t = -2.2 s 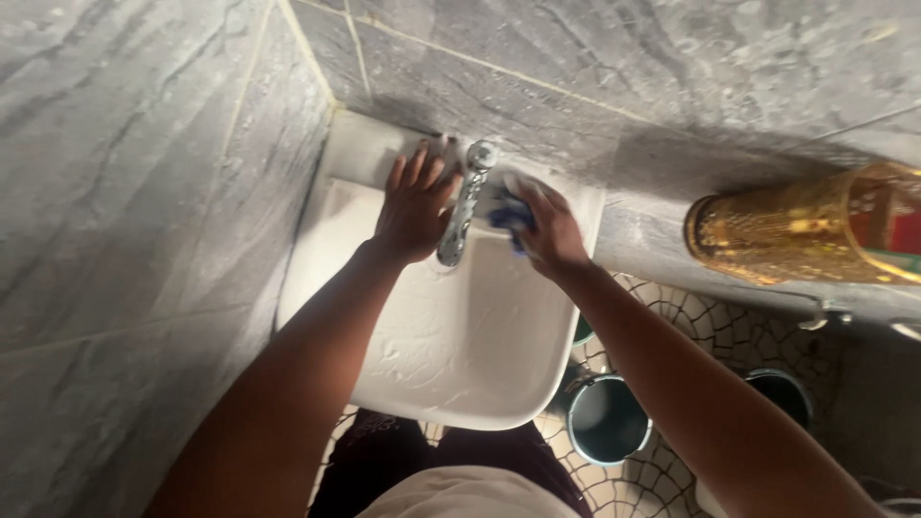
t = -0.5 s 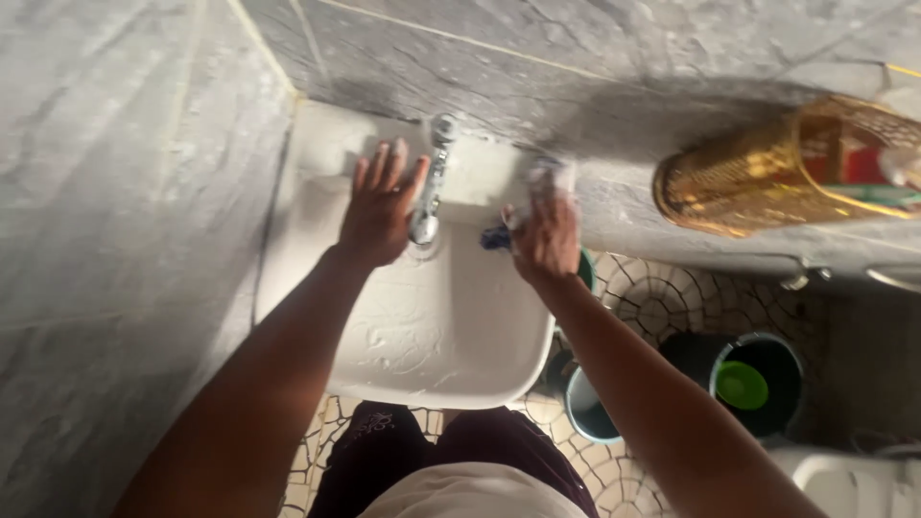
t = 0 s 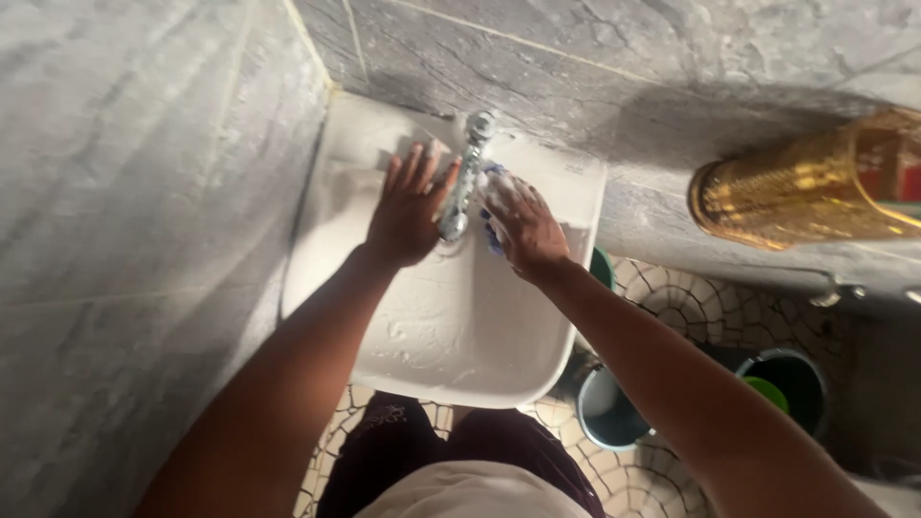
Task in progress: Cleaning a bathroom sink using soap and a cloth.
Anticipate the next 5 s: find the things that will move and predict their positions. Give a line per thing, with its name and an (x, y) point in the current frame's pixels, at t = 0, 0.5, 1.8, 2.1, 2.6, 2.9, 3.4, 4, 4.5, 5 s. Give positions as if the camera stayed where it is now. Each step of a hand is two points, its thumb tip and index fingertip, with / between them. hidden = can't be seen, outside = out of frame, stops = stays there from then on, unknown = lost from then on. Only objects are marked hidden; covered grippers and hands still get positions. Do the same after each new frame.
blue soapy cloth: (498, 204) (483, 221) (491, 227) (469, 234) (467, 224) (472, 229) (470, 233) (449, 243) (459, 255) (465, 189)
left hand: (455, 210)/(452, 156) (448, 206)/(442, 153) (475, 209)/(451, 157) (442, 197)/(447, 154) (435, 205)/(426, 150) (441, 209)/(429, 161) (442, 241)/(421, 207) (434, 252)/(426, 229) (443, 272)/(456, 251) (440, 237)/(444, 213)
right hand: (490, 223)/(478, 187) (500, 200)/(490, 181) (521, 189)/(508, 169) (478, 202)/(487, 170) (467, 217)/(468, 172) (486, 240)/(478, 193) (428, 250)/(418, 231) (464, 235)/(452, 221) (460, 258)/(476, 235) (459, 192)/(451, 189)

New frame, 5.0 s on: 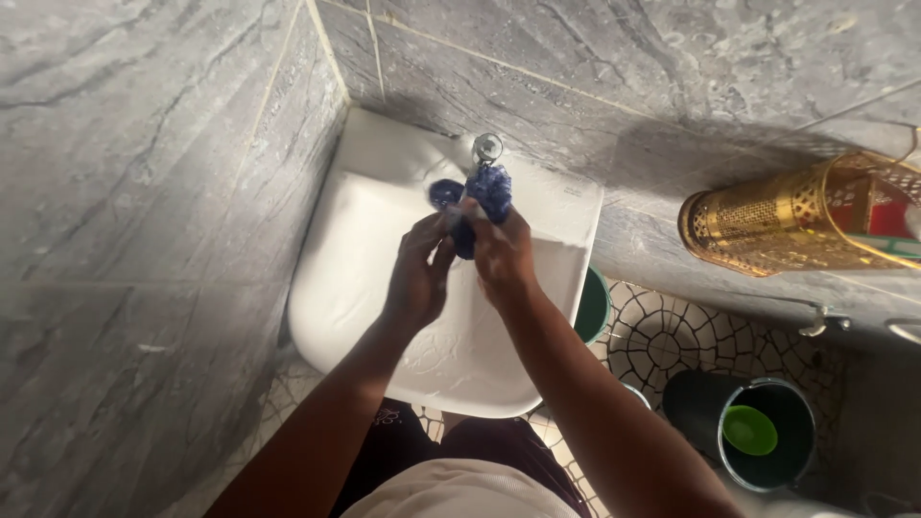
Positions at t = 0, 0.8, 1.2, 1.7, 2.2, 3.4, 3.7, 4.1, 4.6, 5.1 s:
blue soapy cloth: (478, 199) (471, 197) (489, 179) (504, 136) (498, 143) (488, 130) (502, 160) (516, 189) (536, 205) (550, 220)
left hand: (453, 242)/(457, 220) (453, 200)/(441, 164) (484, 174)/(468, 158) (485, 193)/(474, 169) (488, 190)/(467, 167) (478, 172)/(480, 168) (473, 180)/(474, 187) (476, 183)/(468, 175) (483, 186)/(480, 183) (476, 218)/(478, 208)
right hand: (473, 201)/(465, 199) (465, 200)/(452, 200) (491, 174)/(477, 169) (516, 159)/(505, 116) (501, 165)/(504, 148) (505, 128)/(490, 108) (492, 176)/(492, 152) (524, 195)/(543, 164) (534, 197)/(551, 182) (560, 237)/(566, 199)

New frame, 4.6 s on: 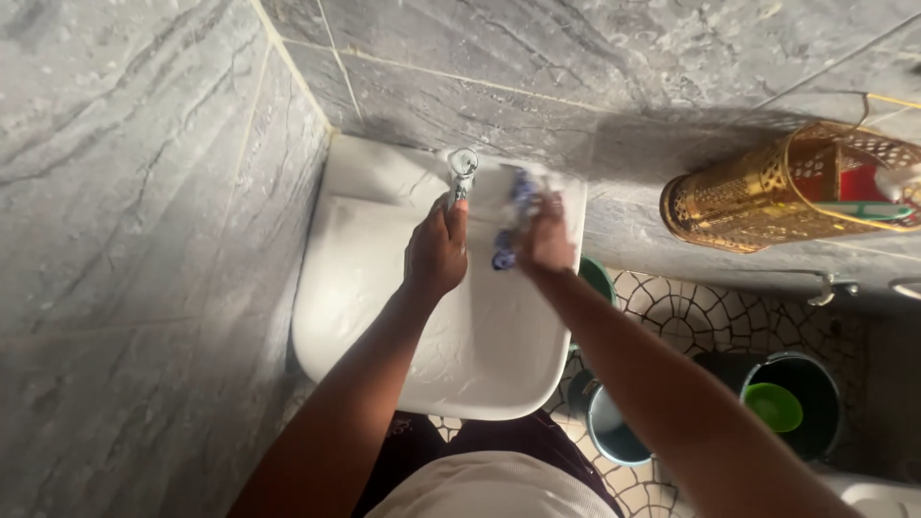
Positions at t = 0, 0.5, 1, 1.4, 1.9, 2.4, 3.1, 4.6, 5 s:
blue soapy cloth: (521, 216) (535, 229) (491, 262) (486, 242) (478, 199) (467, 210) (424, 202) (405, 257) (428, 326)
left hand: (460, 208)/(459, 205) (456, 240)/(458, 230) (478, 253)/(484, 239) (471, 239)/(467, 231) (447, 256)/(412, 220) (434, 254)/(426, 209) (422, 259)/(399, 207) (412, 285)/(413, 264) (428, 331)/(429, 319)
right hand: (517, 209)/(532, 192) (547, 244)/(548, 206) (471, 286)/(470, 264) (496, 246)/(476, 246) (475, 239)/(470, 206) (466, 254)/(457, 236) (415, 253)/(404, 208) (458, 311)/(466, 276) (429, 344)/(429, 316)

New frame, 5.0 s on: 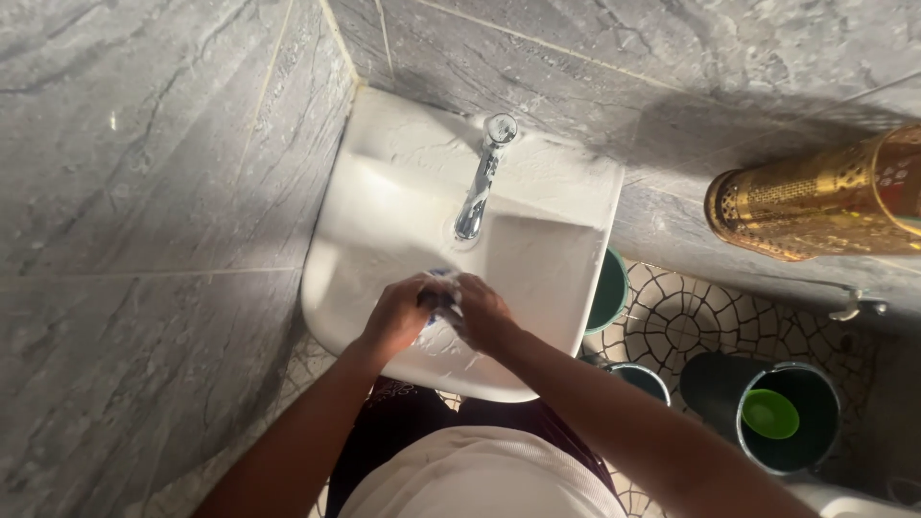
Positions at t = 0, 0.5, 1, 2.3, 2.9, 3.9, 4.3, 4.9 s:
blue soapy cloth: (440, 296) (428, 301) (396, 256) (364, 206) (464, 264) (450, 308) (443, 279) (490, 300)
left hand: (442, 301)/(443, 289) (415, 274)/(392, 246) (366, 276)/(342, 238) (347, 284)/(323, 240) (397, 280)/(364, 242) (402, 290)/(370, 255) (413, 297)/(381, 256) (422, 301)/(396, 250)
right hand: (439, 315)/(442, 286) (414, 332)/(404, 309) (386, 299)/(380, 252) (350, 260)/(340, 220) (443, 284)/(460, 238) (423, 332)/(416, 298) (434, 306)/(436, 262) (490, 308)/(494, 276)

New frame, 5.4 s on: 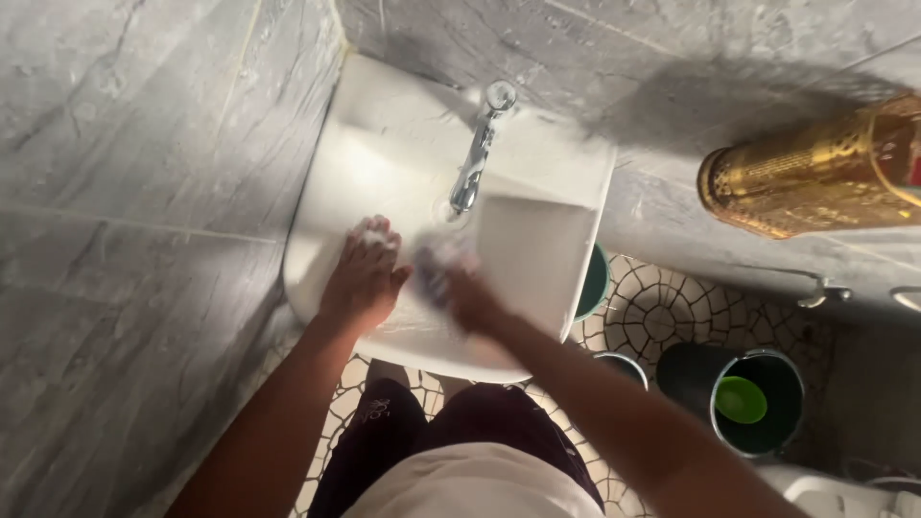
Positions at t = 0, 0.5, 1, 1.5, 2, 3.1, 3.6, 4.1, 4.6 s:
blue soapy cloth: (439, 266) (415, 303) (512, 286) (458, 259) (416, 271) (442, 240) (442, 238) (447, 270) (434, 255)
left hand: (408, 262)/(397, 230) (390, 239)/(387, 223) (398, 267)/(383, 244) (398, 268)/(377, 239) (399, 267)/(366, 231) (412, 272)/(375, 234) (412, 272)/(376, 233) (407, 261)/(377, 227) (408, 258)/(379, 225)
right hand: (440, 308)/(426, 279) (399, 325)/(387, 292) (495, 293)/(497, 260) (425, 282)/(415, 260) (404, 305)/(381, 296) (427, 258)/(435, 214) (427, 256)/(433, 212) (424, 250)/(420, 233) (418, 225)/(419, 193)

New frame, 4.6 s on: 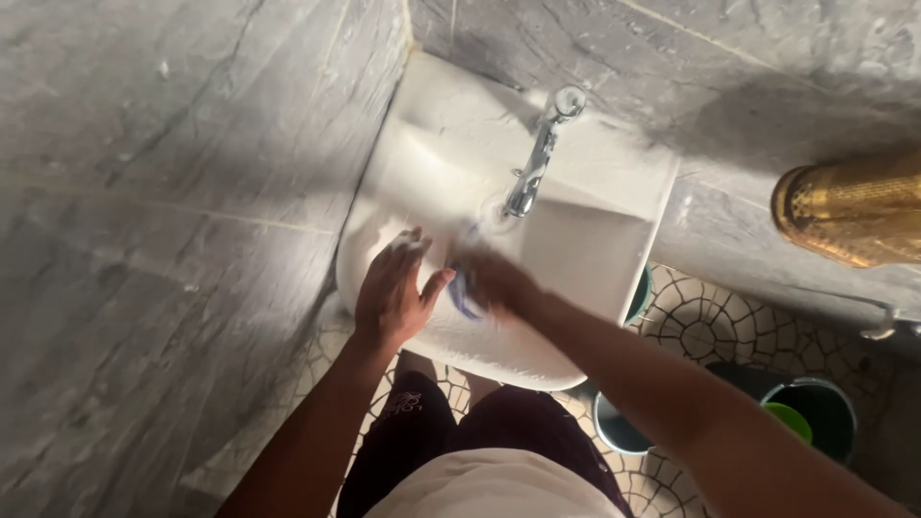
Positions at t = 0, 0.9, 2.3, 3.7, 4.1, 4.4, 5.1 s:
blue soapy cloth: (468, 273) hidden (451, 302) (533, 389) (589, 387) (625, 449) outside
left hand: (447, 278)/(420, 243) (434, 285)/(402, 243) (442, 284)/(410, 243) (520, 340)/(492, 293) (575, 419)/(576, 348) (625, 469)/(643, 409) outside/(665, 495)
right hand: (453, 243)/(456, 211) (386, 304)/(361, 272) (448, 320)/(451, 320) (529, 408)/(515, 388) (600, 394)/(610, 366) (661, 447)/(623, 422) outside

